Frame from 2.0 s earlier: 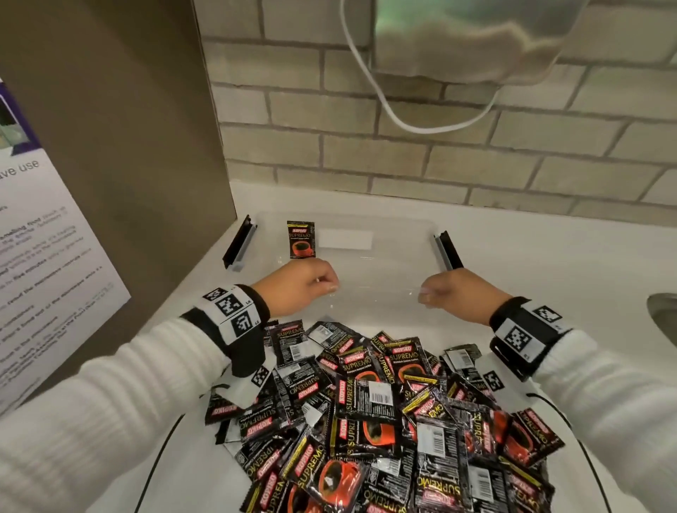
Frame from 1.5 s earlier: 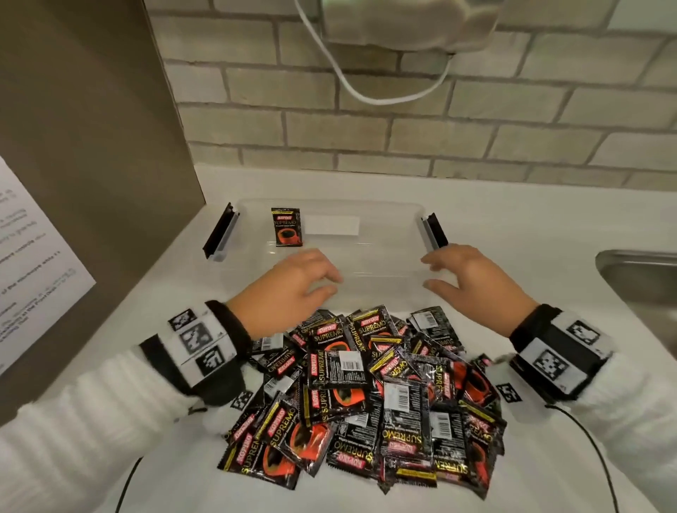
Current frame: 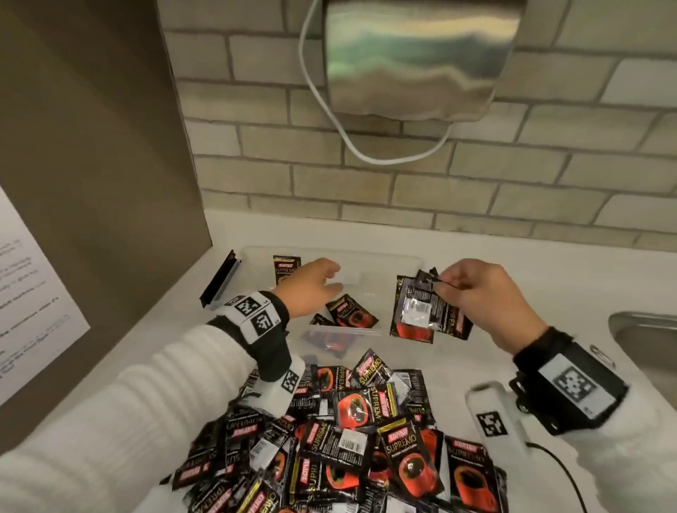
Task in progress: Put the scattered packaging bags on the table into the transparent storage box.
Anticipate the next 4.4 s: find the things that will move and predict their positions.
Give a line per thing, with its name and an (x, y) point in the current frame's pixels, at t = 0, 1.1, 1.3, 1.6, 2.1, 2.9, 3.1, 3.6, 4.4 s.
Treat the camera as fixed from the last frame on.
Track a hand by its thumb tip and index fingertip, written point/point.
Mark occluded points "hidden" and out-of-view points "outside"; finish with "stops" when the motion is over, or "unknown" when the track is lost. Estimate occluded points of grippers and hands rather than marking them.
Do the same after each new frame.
bunch of black coffee sachets: hidden (367, 393) (369, 386) (398, 291) hidden hidden hidden hidden hidden
few black and red coffee sachets: hidden hidden (333, 394) (345, 385) (331, 313) hidden hidden hidden hidden
few black and red coffee sachets: hidden hidden hidden hidden hidden (235, 415) (235, 415) (272, 429) (295, 300)
bunch of black coffee sachets: hidden hidden hidden hidden hidden (347, 409) (347, 409) (340, 407) (376, 346)
left hand: (343, 284)/(340, 268) (343, 420)/(338, 383) (339, 409)/(337, 388) (338, 382)/(336, 375) (339, 291)/(335, 283) (290, 376)/(273, 367) (268, 430)/(266, 353) (276, 398)/(290, 383) (310, 276)/(301, 253)
right hand: (433, 283)/(437, 284) (359, 415)/(382, 372) (369, 394)/(373, 363) (397, 280)/(406, 266) (379, 283)/(395, 270) (380, 437)/(329, 375) (383, 433)/(326, 378) (343, 447)/(325, 371) (354, 345)/(344, 319)

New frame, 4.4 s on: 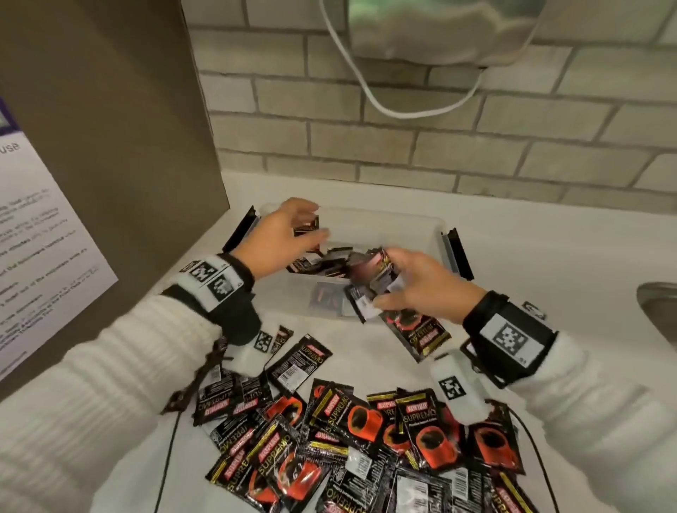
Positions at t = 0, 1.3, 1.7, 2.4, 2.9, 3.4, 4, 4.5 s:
handful of black coffee sachets: hidden (279, 341) (283, 311) (341, 197) hidden hidden hidden hidden
handful of black coffee sachets: hidden hidden (318, 336) (404, 216) hidden hidden hidden hidden
pair of black coffee sachets: hidden hidden hidden (258, 336) (258, 336) (275, 350) (281, 335) (310, 237)
black sachet with barcode: hidden hidden (280, 367) (280, 367) (280, 367) (310, 355) hidden hidden
left hand: (326, 233)/(318, 210) (274, 366)/(277, 324) (279, 329)/(287, 290) (350, 216)/(332, 189) (280, 297)/(290, 294) (274, 373)/(306, 317) (294, 332)/(290, 326) (329, 250)/(336, 217)
right hand: (369, 301)/(360, 274) (278, 386)/(299, 344) (320, 346)/(322, 313) (394, 231)/(404, 211) (309, 325)/(303, 311) (323, 354)/(319, 351) (378, 252)/(377, 232) (352, 280)/(344, 277)

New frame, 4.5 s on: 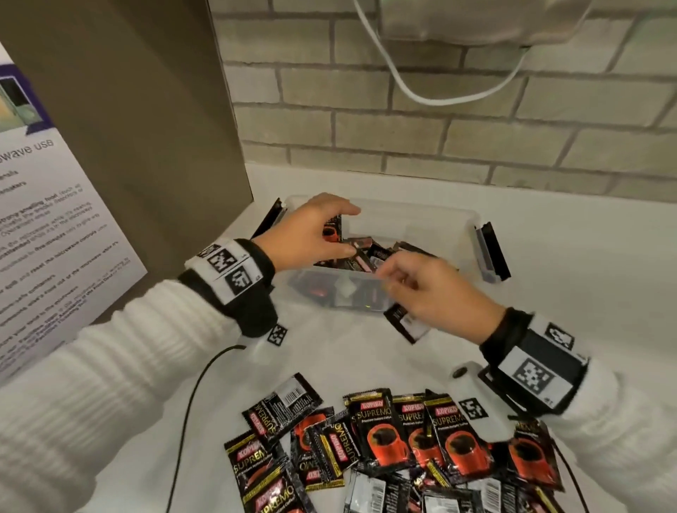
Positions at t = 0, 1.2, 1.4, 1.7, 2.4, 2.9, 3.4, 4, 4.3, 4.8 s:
bunch of black coffee sachets: (323, 444) (399, 218) (393, 257) hidden hidden hidden hidden hidden hidden hidden
few black and red coffee sachets: (264, 471) (323, 374) (335, 306) (389, 234) hidden hidden hidden hidden hidden hidden
bunch of black coffee sachets: hidden (448, 425) (448, 425) (448, 425) (442, 395) (467, 231) hidden hidden hidden hidden
black and red coffee sachet: hidden (374, 368) (374, 368) (374, 368) (380, 384) (368, 282) hidden hidden hidden hidden
handful of black coffee sachets: hidden (381, 496) (381, 496) (381, 496) (381, 496) (381, 496) (381, 496) (408, 448) (407, 419) (383, 388)
handful of black coffee sachets: hidden hidden hidden hidden hidden (525, 499) (525, 499) outside (512, 473) (523, 389)
left hand: (355, 247)/(362, 212) (322, 370)/(329, 361) (334, 310)/(339, 298) (376, 240)/(380, 208) (388, 430)/(402, 362) (381, 289)/(384, 283) (417, 304)/(422, 247) (401, 475)/(446, 412) (412, 442)/(439, 390) (387, 393)/(399, 373)
right hand: (380, 279)/(370, 275) (400, 237)/(408, 214) (411, 237)/(418, 208) (420, 300)/(411, 291) (437, 423)/(421, 375) (435, 232)/(450, 212) (451, 274)/(457, 242) outside/(475, 416) (471, 461)/(471, 393) (480, 347)/(473, 310)

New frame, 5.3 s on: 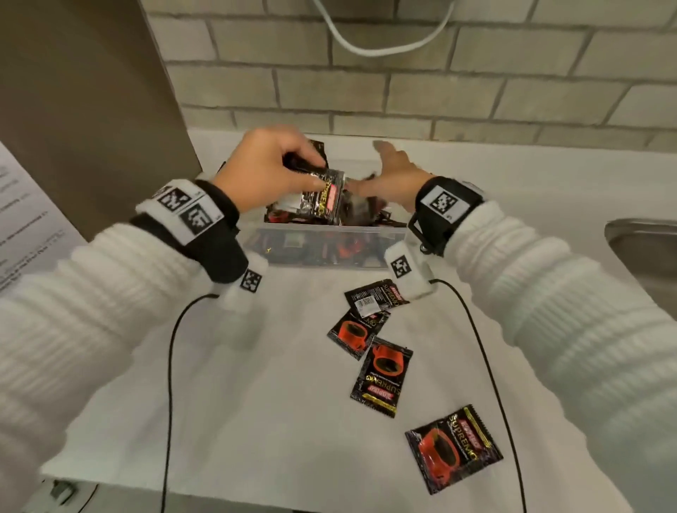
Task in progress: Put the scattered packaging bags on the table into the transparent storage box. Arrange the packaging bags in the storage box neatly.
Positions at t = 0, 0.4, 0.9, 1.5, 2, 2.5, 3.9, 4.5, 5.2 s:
transparent storage box with black latches: (323, 222) (323, 222) (323, 222) (323, 222) (323, 222) (323, 222) (319, 244) (320, 247) (320, 250)
pair of black and red coffee sachets: (376, 365) (376, 365) (386, 360) (348, 335) (308, 184) hidden hidden hidden hidden
black and red coffee sachet: (453, 447) (453, 447) (444, 446) (400, 288) (378, 336) (361, 271) hidden hidden hidden
left hand: (322, 181)/(323, 161) (352, 241)/(361, 233) (383, 391)/(408, 329) (357, 349)/(373, 296) (314, 184)/(301, 148) (253, 187)/(233, 170) (236, 243)/(225, 211) (238, 243)/(224, 210) (256, 213)/(269, 189)
right hand: (340, 184)/(376, 144) (387, 292)/(384, 277) (449, 458)/(411, 403) (396, 292)/(396, 286) (371, 335)/(371, 319) (349, 265)/(330, 240) (320, 253)/(319, 256) (325, 275)/(332, 271) (354, 234)/(352, 222)

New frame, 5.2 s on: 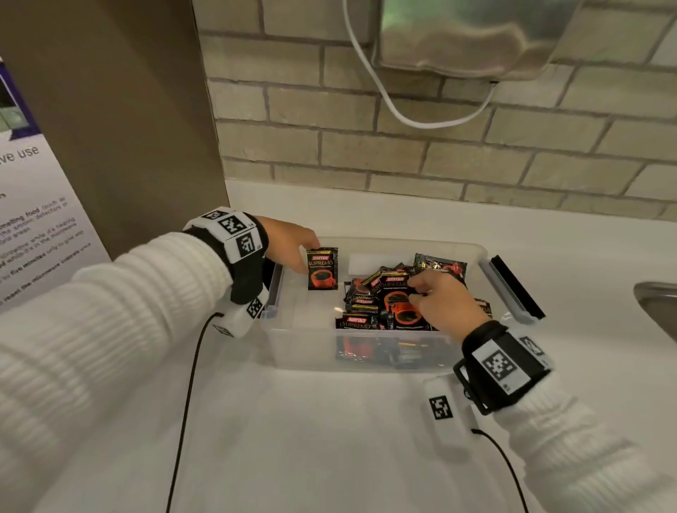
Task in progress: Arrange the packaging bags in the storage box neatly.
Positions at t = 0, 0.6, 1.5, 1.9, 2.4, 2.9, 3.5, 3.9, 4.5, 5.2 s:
small stack of black coffee sachets: hidden hidden hidden hidden hidden (392, 288) (409, 287) (407, 212) (338, 253) (345, 244)
left hand: (309, 269)/(318, 244) (300, 276)/(288, 235) (287, 284)/(284, 243) (288, 284)/(285, 245) (288, 285)/(285, 248) (291, 268)/(294, 243) (335, 235)/(347, 220) (339, 245)/(341, 236) (340, 257)/(341, 251) (325, 243)/(333, 243)
right hand: (412, 294)/(405, 281) (358, 210)/(354, 177) (311, 248)/(316, 244) (316, 253)/(311, 238) (333, 261)/(322, 265) (355, 276)/(339, 266) (404, 282)/(389, 275) (414, 207)/(415, 193) (348, 257)/(359, 251) (364, 259)/(365, 251)

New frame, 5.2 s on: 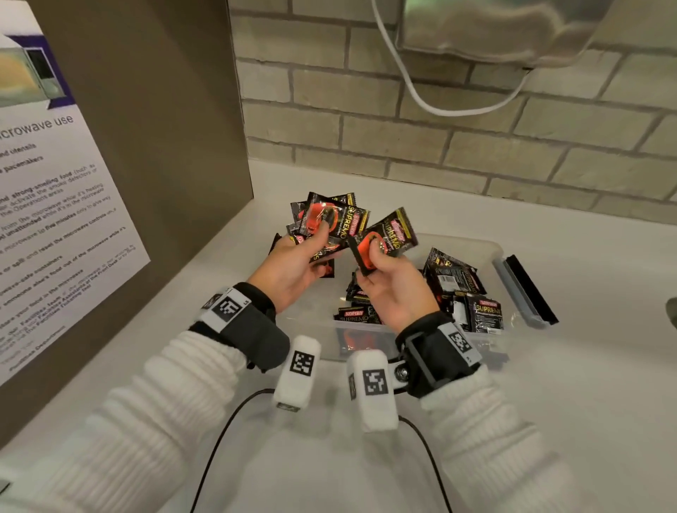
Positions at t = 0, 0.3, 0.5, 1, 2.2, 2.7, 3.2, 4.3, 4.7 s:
small stack of black coffee sachets: (349, 227) (349, 235) (359, 232) (340, 238) (361, 250) (382, 242) (350, 226) (328, 250) (323, 253)
left hand: (329, 225)/(338, 226) (349, 252)/(348, 240) (339, 237)/(342, 230) (318, 221)/(329, 219) (365, 281)/(357, 262) (351, 255)/(351, 244) (341, 231)/(350, 221) (338, 271)/(346, 260) (337, 269)/(342, 266)
right hand: (367, 244)/(368, 236) (353, 251)/(358, 246) (373, 249)/(374, 240) (365, 255)/(365, 252) (367, 263)/(358, 234) (400, 250)/(402, 229) (351, 247)/(342, 230) (310, 287)/(327, 207) (306, 293)/(325, 206)

